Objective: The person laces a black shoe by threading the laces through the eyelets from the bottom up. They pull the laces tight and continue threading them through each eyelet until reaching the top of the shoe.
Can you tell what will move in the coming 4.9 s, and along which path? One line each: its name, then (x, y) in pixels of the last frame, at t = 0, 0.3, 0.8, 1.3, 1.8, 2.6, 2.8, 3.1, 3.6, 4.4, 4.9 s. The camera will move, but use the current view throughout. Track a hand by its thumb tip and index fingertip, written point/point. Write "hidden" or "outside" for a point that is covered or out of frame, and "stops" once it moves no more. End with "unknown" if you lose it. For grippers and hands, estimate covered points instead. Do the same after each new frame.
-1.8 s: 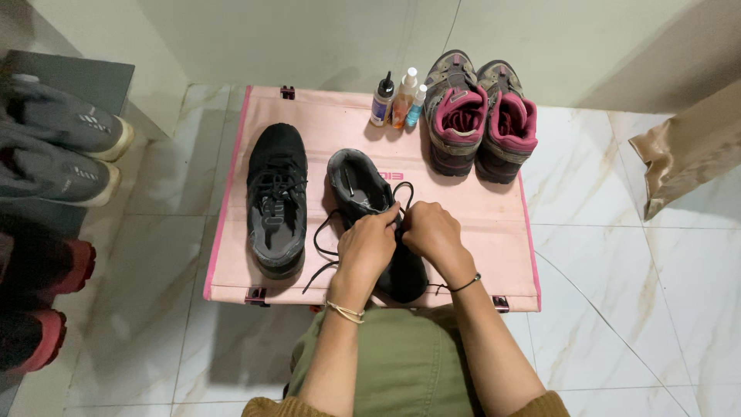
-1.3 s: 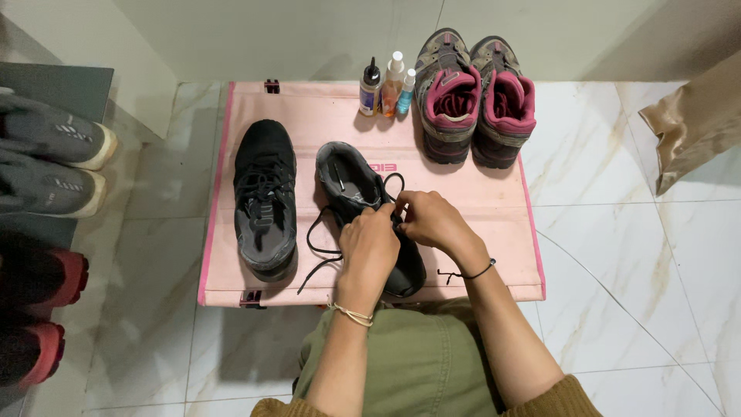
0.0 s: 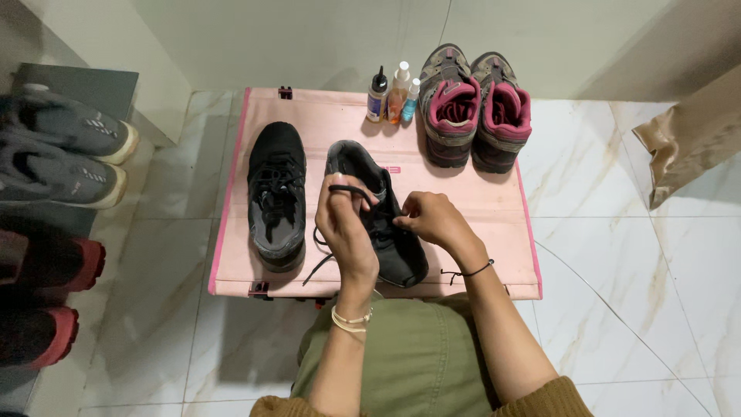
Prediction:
black shoelace: (377, 214) (375, 221) (381, 229) (383, 229) (388, 227) stops
left hand: (339, 178)/(363, 199) (345, 203)/(354, 179) (366, 227)/(364, 231) (371, 230)/(367, 231) (380, 225)/(376, 227) (369, 224)/(382, 226) (361, 224)/(375, 221) (364, 219)/(367, 223) (374, 220)/(366, 226) stops
right hand: (399, 220)/(404, 213) (402, 222)/(404, 220) (403, 223)/(398, 219) (404, 222)/(401, 217) (405, 221)/(401, 217) (405, 223)/(402, 221) (411, 226)/(409, 225) (416, 230)/(413, 231) (419, 229)/(407, 222) (418, 224)/(406, 219) (408, 226)/(403, 223)

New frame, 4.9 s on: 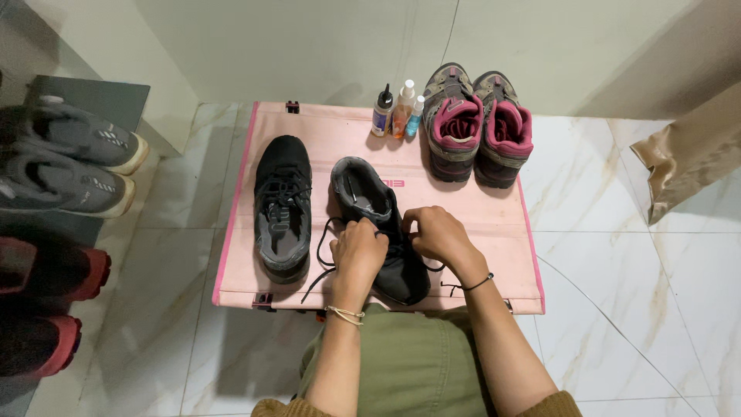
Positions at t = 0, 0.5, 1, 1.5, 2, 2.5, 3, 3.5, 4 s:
right hand: (412, 239)/(408, 236) (409, 235)/(403, 229) (412, 235)/(413, 231) (424, 236)/(417, 233) (418, 234)/(419, 232) (406, 235)/(406, 230) (411, 234)/(408, 229) (427, 235)/(420, 227) (414, 236)/(409, 228)

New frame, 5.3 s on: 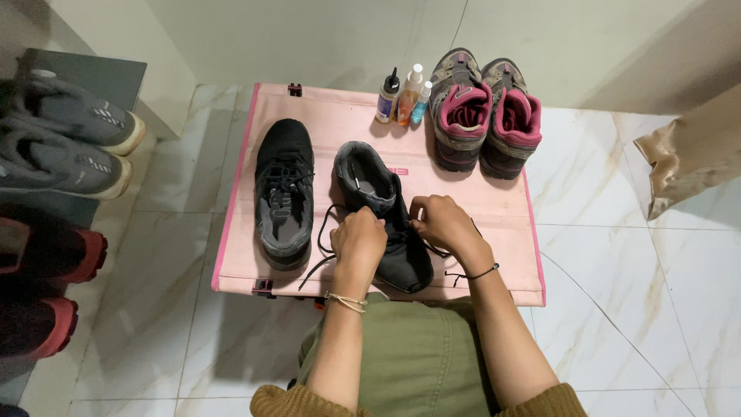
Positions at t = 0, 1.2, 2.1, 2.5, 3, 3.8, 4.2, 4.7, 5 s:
black shoelace: (397, 229) (387, 233) (386, 239) stops
left hand: (380, 219)/(374, 227) (376, 210)/(370, 212) (374, 214)/(370, 217) (379, 213)/(371, 221) (378, 212)/(370, 218) (384, 212)/(372, 223) (385, 217)/(375, 230) (388, 213)/(375, 223) (384, 213)/(376, 222)
right hand: (412, 224)/(412, 220) (389, 239)/(388, 234) (380, 250)/(387, 248) (383, 246)/(388, 245) (381, 252)/(391, 252) (379, 247)/(390, 244) (389, 265)/(395, 261) (383, 251)/(393, 247) (385, 250)/(392, 245)

